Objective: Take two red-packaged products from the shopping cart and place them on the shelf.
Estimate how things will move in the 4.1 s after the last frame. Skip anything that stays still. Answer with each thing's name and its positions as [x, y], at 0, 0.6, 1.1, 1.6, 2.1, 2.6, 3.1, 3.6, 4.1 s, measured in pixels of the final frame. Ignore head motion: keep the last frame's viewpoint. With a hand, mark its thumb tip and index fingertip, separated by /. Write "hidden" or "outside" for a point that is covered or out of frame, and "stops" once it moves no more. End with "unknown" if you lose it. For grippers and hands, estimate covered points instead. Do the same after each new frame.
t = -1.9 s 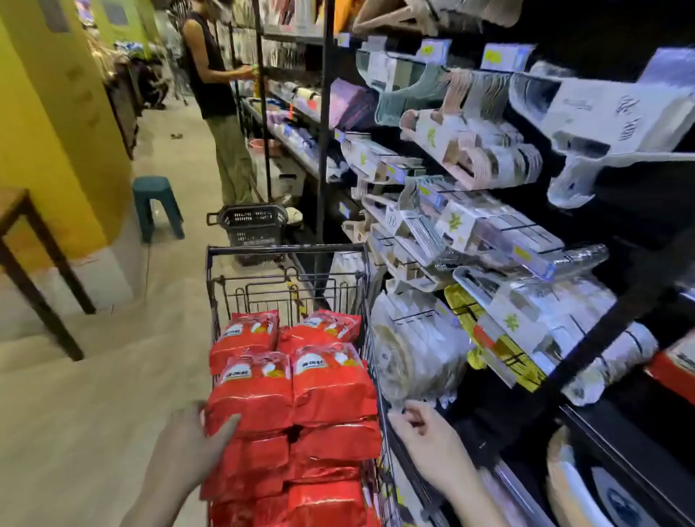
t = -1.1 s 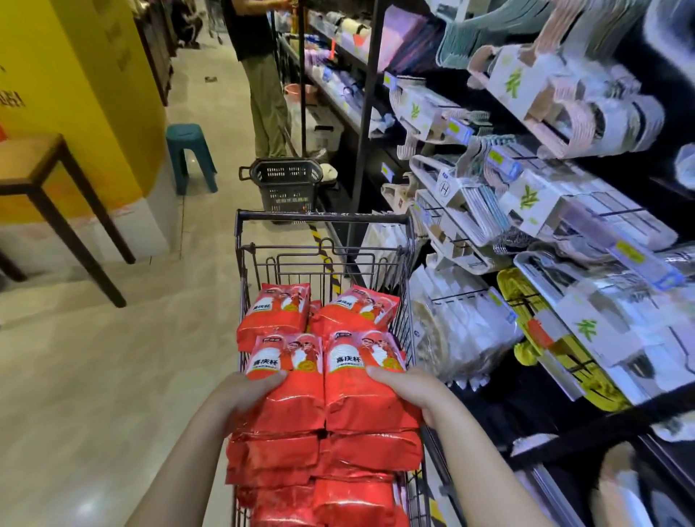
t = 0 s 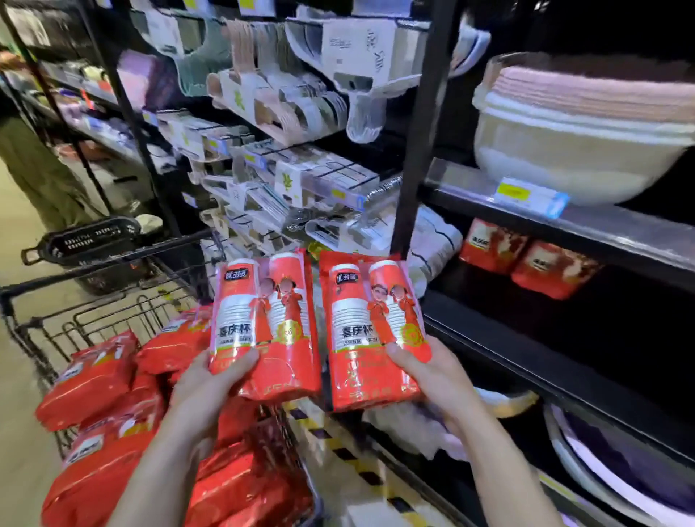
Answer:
red pack of paper cups: [264, 324] [578, 375] [639, 344] [624, 312] [624, 284] [625, 276] [621, 293] stops
red pack of paper cups: [375, 329] [689, 422] outside outside outside outside [681, 321] stops
left hand: [259, 356]/[246, 343] [576, 408]/[530, 377] [626, 366]/[591, 333] [607, 335]/[581, 302] [608, 310]/[579, 277] [609, 303]/[575, 276] [607, 314]/[579, 288] [581, 420]/[556, 381] outside/[419, 501]
right hand: [388, 342]/[385, 335] outside outside outside outside [692, 336]/outside outside outside outside

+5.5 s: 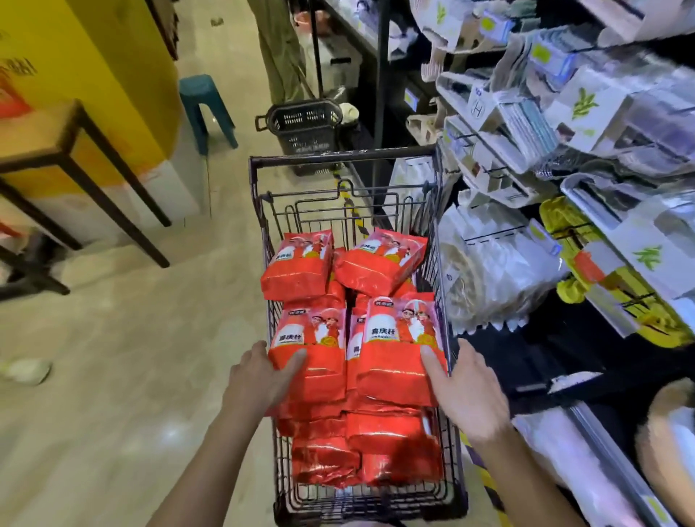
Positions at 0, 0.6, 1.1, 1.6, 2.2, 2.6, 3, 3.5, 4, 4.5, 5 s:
red pack of paper cups: [309, 348] [306, 348] [268, 399] [358, 494] hidden hidden hidden hidden hidden hidden hidden
red pack of paper cups: [399, 348] [400, 346] [391, 439] outside hidden hidden hidden hidden hidden hidden hidden
left hand: [303, 352]/[266, 353] [306, 357]/[287, 373] [263, 406]/[252, 402] outside/[322, 436] outside unknown
right hand: [425, 345]/[461, 340] [407, 349]/[423, 358] [411, 432]/[431, 423] outside unknown

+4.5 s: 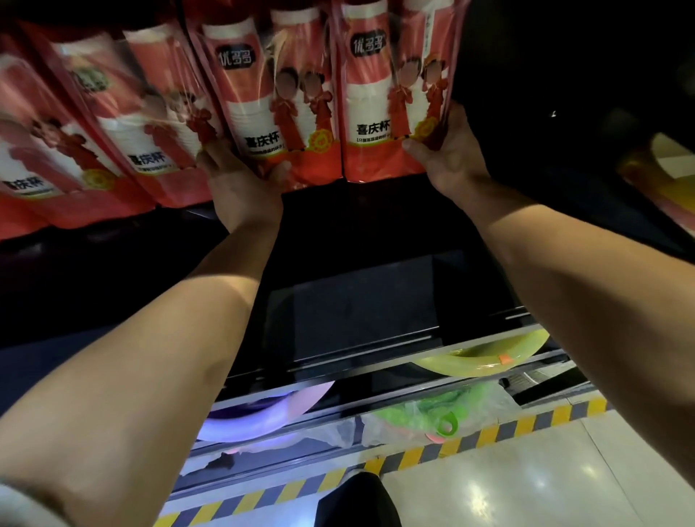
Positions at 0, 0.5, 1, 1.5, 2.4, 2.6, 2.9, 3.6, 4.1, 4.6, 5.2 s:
red pack of paper cups: [271, 98] [278, 141] stops
red pack of paper cups: [396, 87] [387, 114] stops
left hand: [287, 162]/[220, 140] [271, 170]/[215, 144] [278, 405]/[232, 351] outside unknown
right hand: [400, 139]/[439, 102] [409, 142]/[456, 108] [550, 367]/[591, 309] outside unknown

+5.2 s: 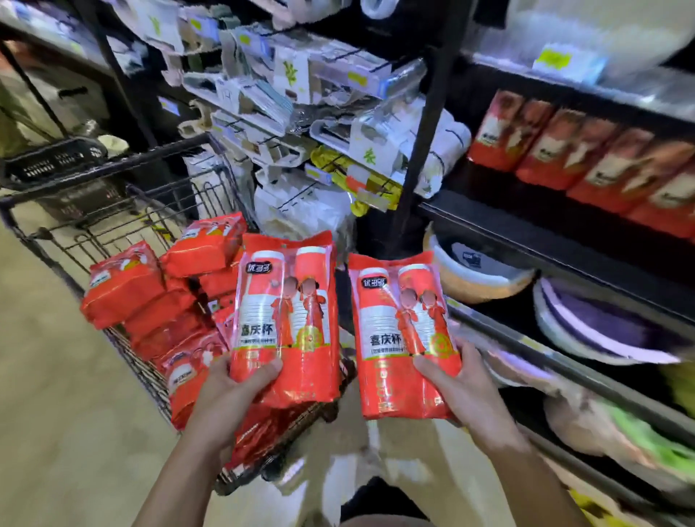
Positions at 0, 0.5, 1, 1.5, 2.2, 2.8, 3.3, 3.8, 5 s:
red pack of paper cups: [285, 318] [481, 274] [528, 203] [503, 164] [489, 146] stops
red pack of paper cups: [404, 335] [641, 352] [650, 267] [590, 196] [556, 166] [553, 162] stops
left hand: [281, 368]/[265, 350] [479, 320]/[443, 295] [528, 249]/[485, 225] [496, 193]/[466, 175] [479, 164]/[460, 145] [480, 163]/[466, 145] [486, 200]/[464, 191] [474, 332]/[447, 312] [162, 439]/[133, 428]
right hand: [413, 359]/[433, 336] [642, 387]/[680, 364] [640, 302]/[672, 285] [575, 222]/[604, 217] [544, 188]/[575, 181] [540, 183]/[581, 169] [570, 231]/[592, 231] [612, 376]/[624, 360] [304, 374]/[319, 351]

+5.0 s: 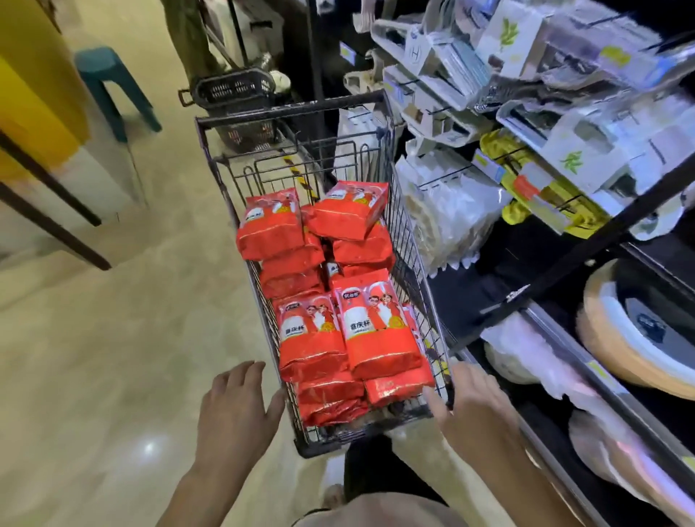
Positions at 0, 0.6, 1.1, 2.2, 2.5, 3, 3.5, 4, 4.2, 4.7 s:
red pack of paper cups: [309, 335] [309, 335] [318, 334] [321, 347] [375, 344] outside outside outside outside outside
red pack of paper cups: [375, 324] [375, 324] [378, 316] [425, 349] [506, 409] outside outside outside outside outside
left hand: [281, 397]/[259, 372] [320, 325]/[288, 326] [335, 330]/[281, 336] [327, 370]/[310, 351] [377, 387]/[351, 343] outside/[631, 376] outside outside outside outside
right hand: [426, 400]/[447, 380] [378, 319]/[409, 305] [381, 329]/[403, 323] [427, 373]/[434, 350] [503, 442]/[527, 405] outside outside outside outside outside

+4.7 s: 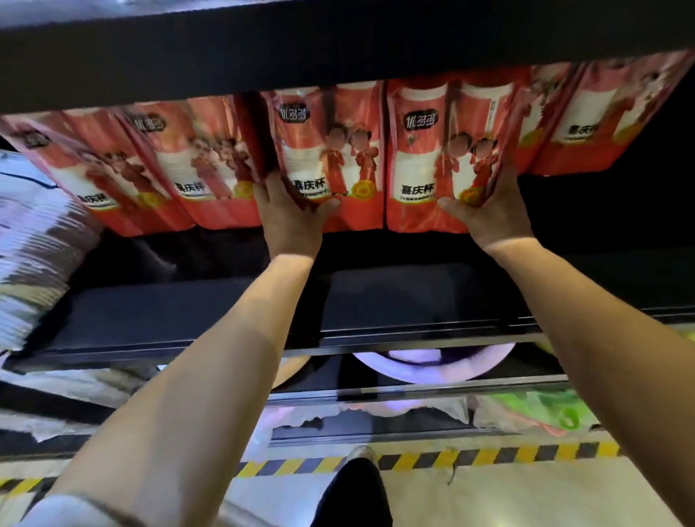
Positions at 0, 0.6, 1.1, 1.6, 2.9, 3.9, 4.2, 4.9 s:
red pack of paper cups: [447, 152] [431, 146] [437, 156] [437, 156] hidden hidden hidden hidden
left hand: [338, 204]/[286, 182] [333, 194]/[276, 173] [317, 260]/[277, 240] outside unknown
right hand: [440, 204]/[478, 160] [425, 183]/[466, 141] [468, 244]/[506, 222] outside/[594, 516] outside outside outside outside

